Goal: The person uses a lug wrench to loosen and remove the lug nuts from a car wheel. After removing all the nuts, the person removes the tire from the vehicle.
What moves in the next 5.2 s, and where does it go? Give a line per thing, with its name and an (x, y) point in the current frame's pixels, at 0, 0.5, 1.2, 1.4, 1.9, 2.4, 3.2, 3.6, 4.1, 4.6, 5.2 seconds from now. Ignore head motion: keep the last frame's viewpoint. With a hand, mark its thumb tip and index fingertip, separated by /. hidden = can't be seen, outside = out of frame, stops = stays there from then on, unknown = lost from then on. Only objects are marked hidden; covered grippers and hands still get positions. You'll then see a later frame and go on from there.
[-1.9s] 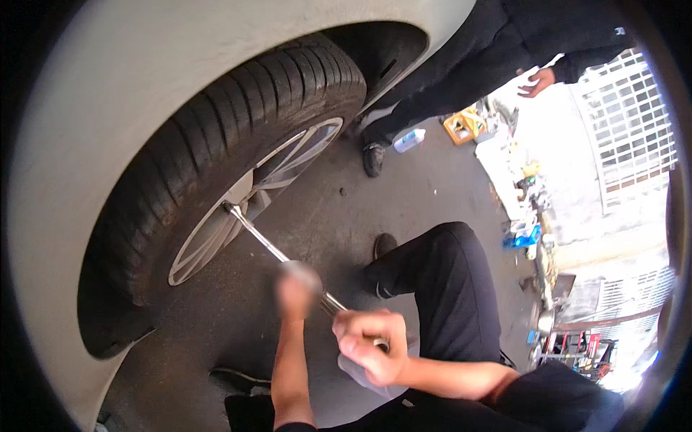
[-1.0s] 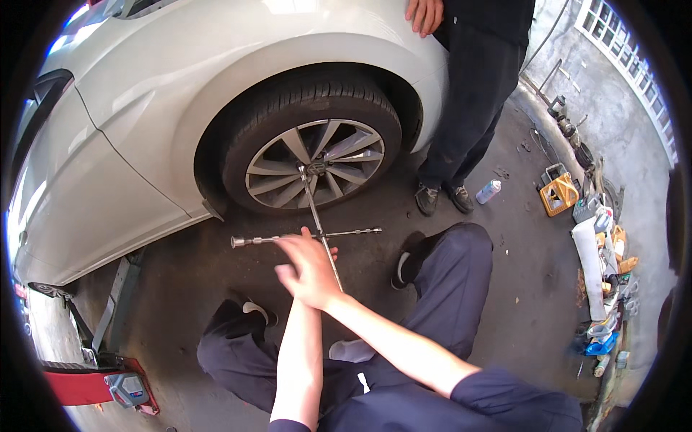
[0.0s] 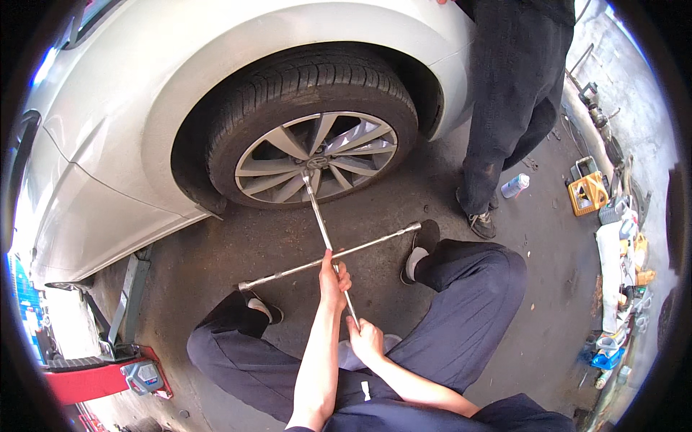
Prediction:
chrome cross lug wrench: (331, 256) (331, 250) (330, 252) (329, 248) (327, 247) (328, 250) (326, 249) (325, 245) (328, 249) (326, 249) (323, 244)
left hand: (327, 252)/(342, 251) (325, 245)/(344, 252) (330, 246)/(342, 255) (341, 272)/(323, 261) (263, 266)/(253, 262) (267, 264)/(259, 263) (269, 266)/(259, 266) (265, 260)/(252, 255) (271, 259)/(255, 267) (271, 261)/(259, 264) (275, 266)/(260, 253)
right hand: (349, 319)/(357, 331) (351, 306)/(362, 322) (344, 308)/(354, 326) (342, 305)/(344, 324) (339, 299)/(345, 317) (337, 298)/(344, 318) (336, 296)/(340, 312) (336, 302)/(344, 320) (334, 303)/(340, 319) (333, 304)/(338, 317) (329, 310)/(337, 321)

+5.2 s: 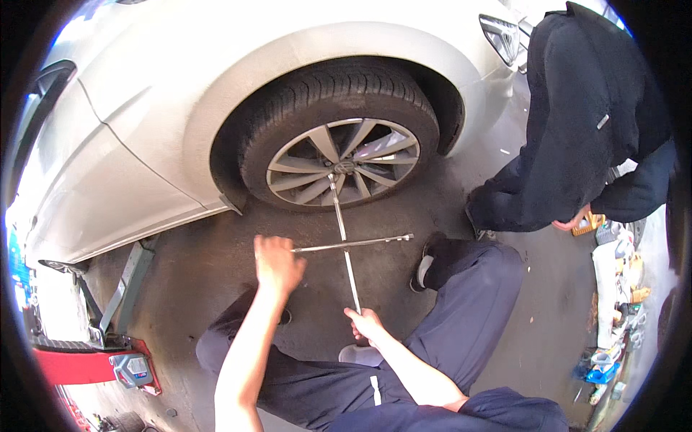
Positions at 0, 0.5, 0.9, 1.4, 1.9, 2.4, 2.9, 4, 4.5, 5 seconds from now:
chrome cross lug wrench: (346, 244) (346, 237) (350, 240) (347, 245) (341, 274) (339, 286) (334, 281) (345, 250) stops
left hand: (299, 261)/(286, 246) (318, 277)/(317, 271) (248, 305)/(247, 299) (282, 272)/(277, 251) (283, 289)/(276, 284) (276, 294)/(269, 296) (277, 295)/(272, 290) (325, 267)/(321, 267) (343, 246)/(336, 246) (331, 243)/(346, 255)
right hand: (345, 310)/(351, 322) (351, 298)/(351, 306) (350, 290)/(351, 305) (412, 247)/(398, 257) (412, 245)/(410, 252) (413, 261)/(407, 264) (407, 254)/(399, 255) (411, 217)/(403, 226) (289, 243)/(301, 231) (361, 295)/(359, 305)

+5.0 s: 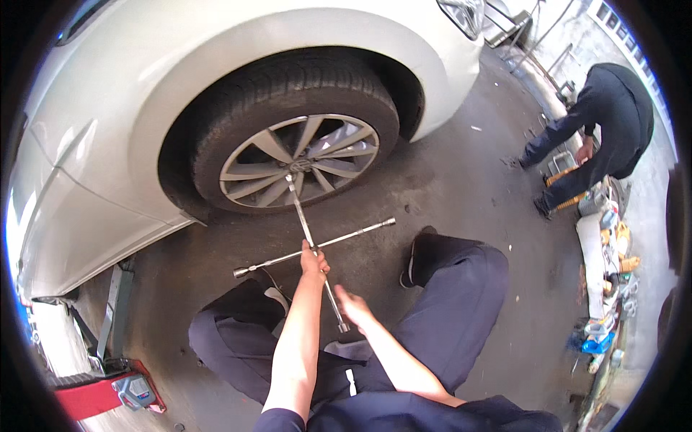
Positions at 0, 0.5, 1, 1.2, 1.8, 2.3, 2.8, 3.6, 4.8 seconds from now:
chrome cross lug wrench: (314, 248) (339, 249) (345, 236) (348, 236) (347, 232) (342, 234) (348, 242) (349, 255) (330, 245)
left hand: (301, 240)/(317, 251) (329, 242)/(344, 254) (337, 226)/(359, 235) (356, 237)/(360, 247) (351, 238)/(359, 249) (311, 247)/(301, 237) (318, 257)/(314, 255) (327, 265)/(325, 263) (319, 257)/(319, 255)
right hand: (338, 288)/(338, 297) (351, 294)/(353, 314) (360, 277)/(364, 302) (362, 279)/(368, 302) (358, 283)/(365, 293) (350, 278)/(354, 295) (438, 189)/(433, 211) (439, 217)/(435, 231) (406, 207)/(398, 221)

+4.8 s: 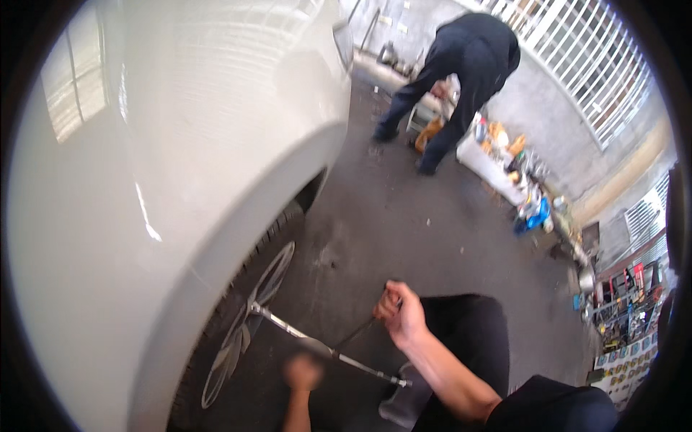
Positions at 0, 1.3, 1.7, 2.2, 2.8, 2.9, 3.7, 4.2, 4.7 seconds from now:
chrome cross lug wrench: (334, 353) (330, 339) (332, 336) (330, 317) (324, 326) (331, 319) (337, 326) (348, 324) (344, 328)
left hand: (315, 359)/(313, 358) (328, 320)/(326, 323) (320, 314)/(315, 313) (316, 345)/(307, 343) (351, 369)/(328, 370) (359, 346)/(327, 348) (358, 386)/(342, 400) (379, 376)/(350, 375) (347, 391)/(320, 396)
right hand: (391, 284)/(398, 302) (328, 406)/(343, 406) (333, 395)/(325, 374) (351, 345)/(362, 347) (369, 347)/(380, 351) (371, 342)/(379, 343) (387, 345)/(389, 346) (404, 337)/(393, 328) (401, 342)/(394, 336)

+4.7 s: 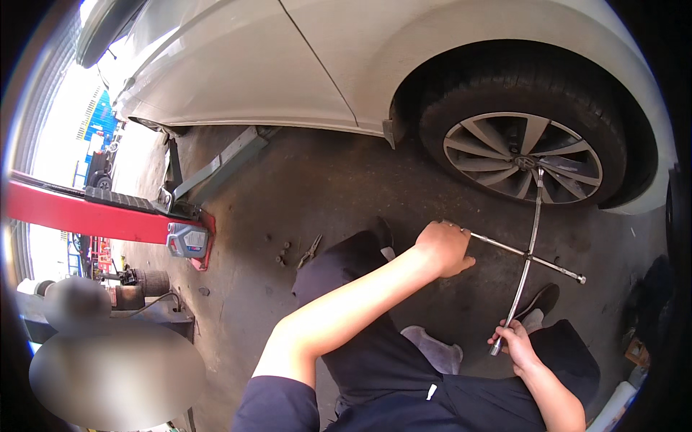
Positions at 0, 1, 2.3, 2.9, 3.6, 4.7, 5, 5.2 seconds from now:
chrome cross lug wrench: (529, 256) (514, 253) (515, 253) (526, 256) (524, 252) (513, 254) stops
left hand: (469, 262)/(458, 238) (466, 286)/(467, 255) (455, 288)/(456, 263) (464, 294)/(459, 276) (478, 298)/(474, 279) (474, 297)/(477, 269) (468, 295)/(469, 268) (463, 292)/(463, 264)
right hand: (498, 329)/(501, 323) (476, 330)/(482, 324) (478, 327)/(484, 321) (492, 329)/(497, 317) (491, 327)/(494, 319) (475, 328)/(487, 326) stops

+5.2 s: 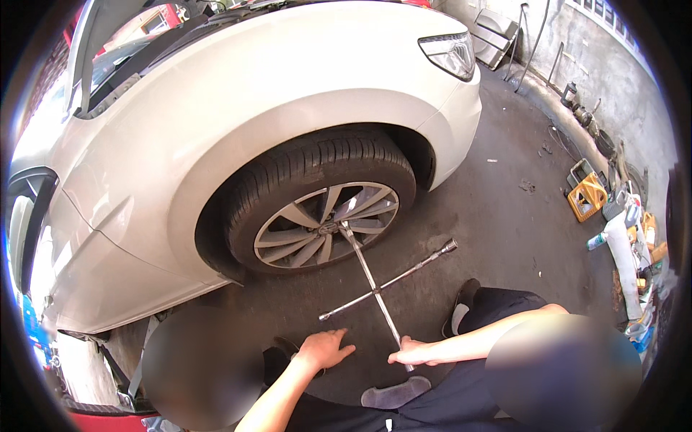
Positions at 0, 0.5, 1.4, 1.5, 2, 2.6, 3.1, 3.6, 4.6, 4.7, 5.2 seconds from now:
chrome cross lug wrench: (376, 291) (377, 290) (378, 290) (377, 289) (380, 289) (381, 288) (378, 287) (367, 289) (362, 278) (363, 281) (373, 279)
left hand: (354, 348)/(343, 330) (353, 349)/(344, 330) (354, 348)/(344, 329) (354, 347)/(344, 328) (356, 345)/(347, 327) (358, 343)/(349, 326) (356, 343)/(346, 326) (374, 304)/(358, 292) (352, 260)/(372, 268) (345, 265)/(370, 267) (363, 283)/(373, 292)
right hand: (385, 362)/(404, 350) (388, 362)/(406, 349) (388, 363)/(405, 351) (388, 363)/(405, 352) (393, 361)/(408, 347) (395, 356)/(407, 345) (398, 343)/(402, 344) (381, 327)/(384, 341) (387, 328)/(378, 338) (382, 330)/(383, 344) (394, 326)/(399, 335)

